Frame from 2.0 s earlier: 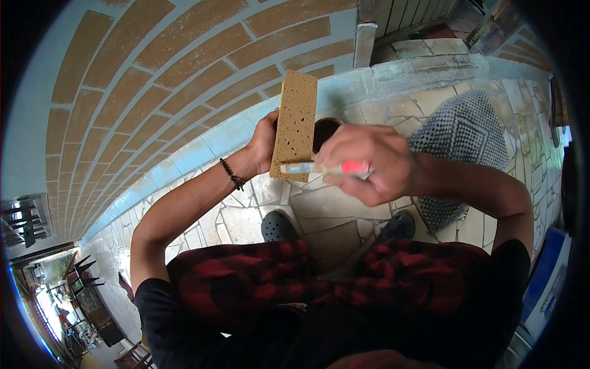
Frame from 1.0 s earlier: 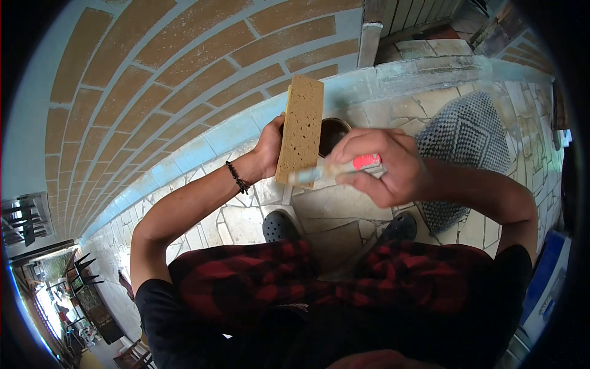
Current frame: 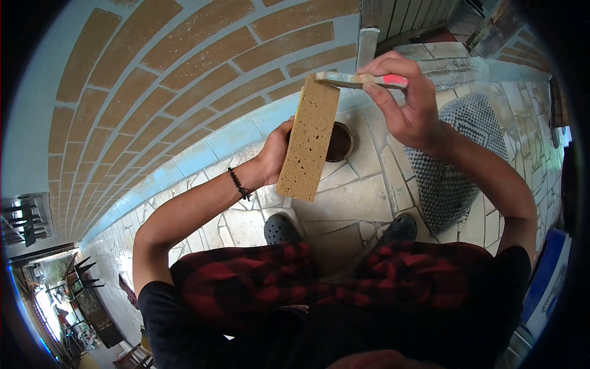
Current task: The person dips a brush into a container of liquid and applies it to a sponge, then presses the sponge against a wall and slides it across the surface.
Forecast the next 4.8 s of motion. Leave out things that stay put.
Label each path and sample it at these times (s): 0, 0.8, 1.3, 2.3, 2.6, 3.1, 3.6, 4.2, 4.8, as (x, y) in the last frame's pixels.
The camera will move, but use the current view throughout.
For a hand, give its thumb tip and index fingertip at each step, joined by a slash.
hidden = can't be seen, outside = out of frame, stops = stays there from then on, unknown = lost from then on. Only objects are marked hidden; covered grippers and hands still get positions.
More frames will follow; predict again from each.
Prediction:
rectangular sponge with black backing: (308, 137) (310, 144) (311, 127) (305, 131) (307, 130) (308, 136) (304, 130) (287, 126) (287, 127)
paintbrush with red-tipped handle: (355, 80) (348, 111) (323, 146) (332, 145) (330, 145) (335, 142) (351, 75) (353, 134) (341, 136)
left hand: (295, 119)/(321, 127) (298, 123)/(321, 126) (296, 117)/(326, 126) (294, 114)/(323, 125) (292, 111)/(325, 124) (295, 117)/(324, 125) (289, 106)/(319, 119) (274, 111)/(300, 119) (274, 112)/(301, 121)
right hand: (365, 95)/(370, 77) (359, 134)/(362, 119) (332, 130)/(334, 105) (346, 160)/(343, 155) (341, 143)/(344, 119) (347, 156)/(348, 142) (362, 89)/(362, 72) (375, 101)/(375, 103) (364, 116)/(368, 116)

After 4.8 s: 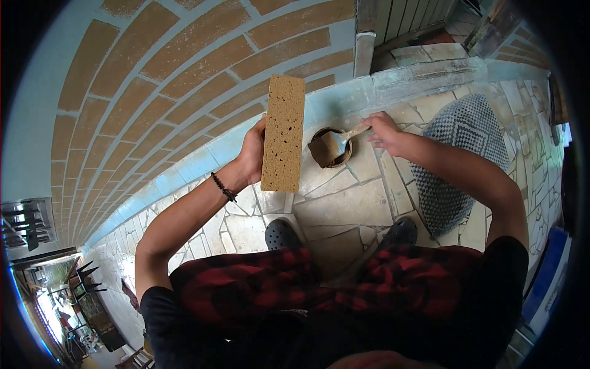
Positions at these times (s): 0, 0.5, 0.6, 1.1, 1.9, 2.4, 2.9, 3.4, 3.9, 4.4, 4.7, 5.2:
rectangular sponge with black backing: (283, 134) (316, 117) (337, 82) hidden hidden hidden hidden hidden hidden hidden hidden hidden
left hand: (270, 119)/(297, 127) (298, 90)/(304, 68) (315, 89)/(318, 36) unknown
right hand: (361, 121)/(365, 120) (405, 37)/(403, 36) outside unknown

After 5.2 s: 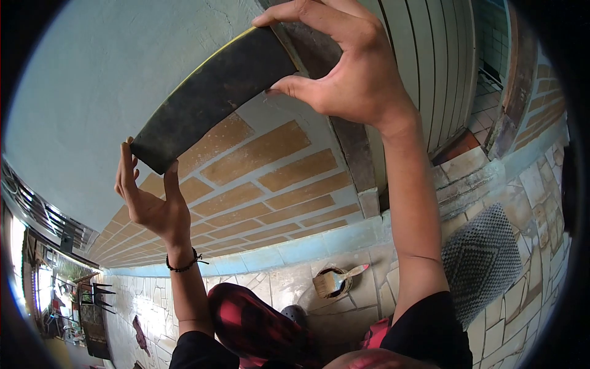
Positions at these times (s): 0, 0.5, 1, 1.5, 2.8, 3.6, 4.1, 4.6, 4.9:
rectangular sponge with black backing: (210, 93) (210, 93) (211, 92) (212, 92) (212, 91) (214, 90) (203, 99) (192, 121) (188, 128)
left hand: (173, 160)/(125, 144) (174, 159)/(126, 143) (171, 158)/(128, 141) (172, 157)/(129, 141) (172, 157)/(131, 142) (176, 155)/(141, 143) (177, 156)/(142, 142) (179, 153)/(147, 141) (181, 151)/(148, 141)
right hand: (278, 76)/(268, 22) (281, 74)/(272, 19) (280, 74)/(272, 18) (282, 73)/(273, 20) (278, 77)/(271, 17) (281, 75)/(274, 17) (285, 70)/(271, 22) (284, 69)/(265, 30) (285, 70)/(264, 33)

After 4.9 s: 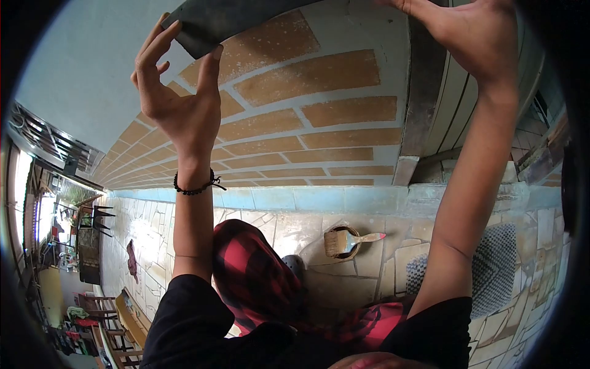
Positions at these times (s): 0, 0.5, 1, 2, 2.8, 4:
rectangular sponge with black backing: (244, 12) (245, 12) (254, 8) (257, 5) outside outside
left hand: (221, 49)/(179, 27) (222, 48)/(182, 27) (223, 48)/(183, 27) (223, 48)/(191, 26) (223, 45)/(193, 24) (305, 80)/outside

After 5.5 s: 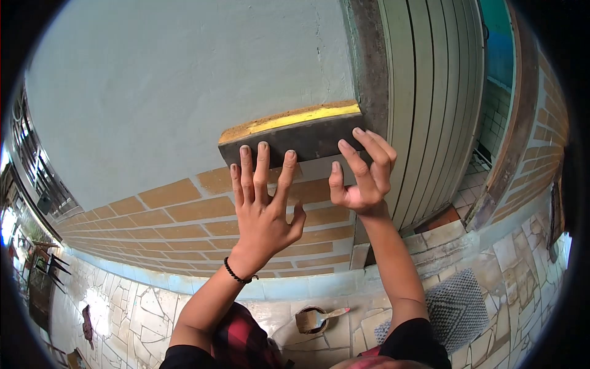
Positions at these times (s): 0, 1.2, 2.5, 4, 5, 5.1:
right hand: (341, 162)/(341, 142) (316, 183)/(309, 151) (305, 177)/(298, 146) (309, 174)/(301, 142) unknown

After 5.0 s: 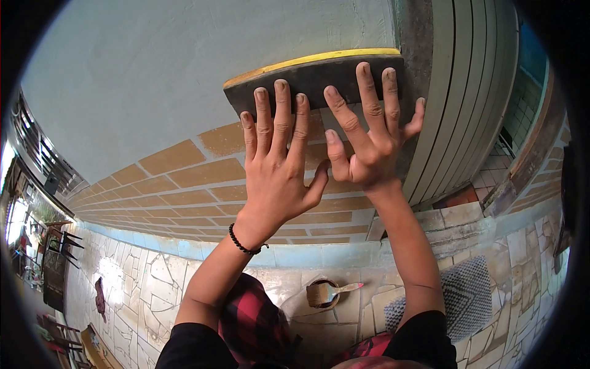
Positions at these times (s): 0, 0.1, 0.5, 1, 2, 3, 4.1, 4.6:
rectangular sponge with black backing: (313, 81) (312, 81) (312, 80) (311, 80) (314, 77) (327, 77) (310, 82) (308, 82)
left hand: (320, 160)/(304, 95) (320, 160)/(303, 95) (317, 159)/(301, 93) (298, 163)/(304, 96) (302, 158)/(309, 95) unknown

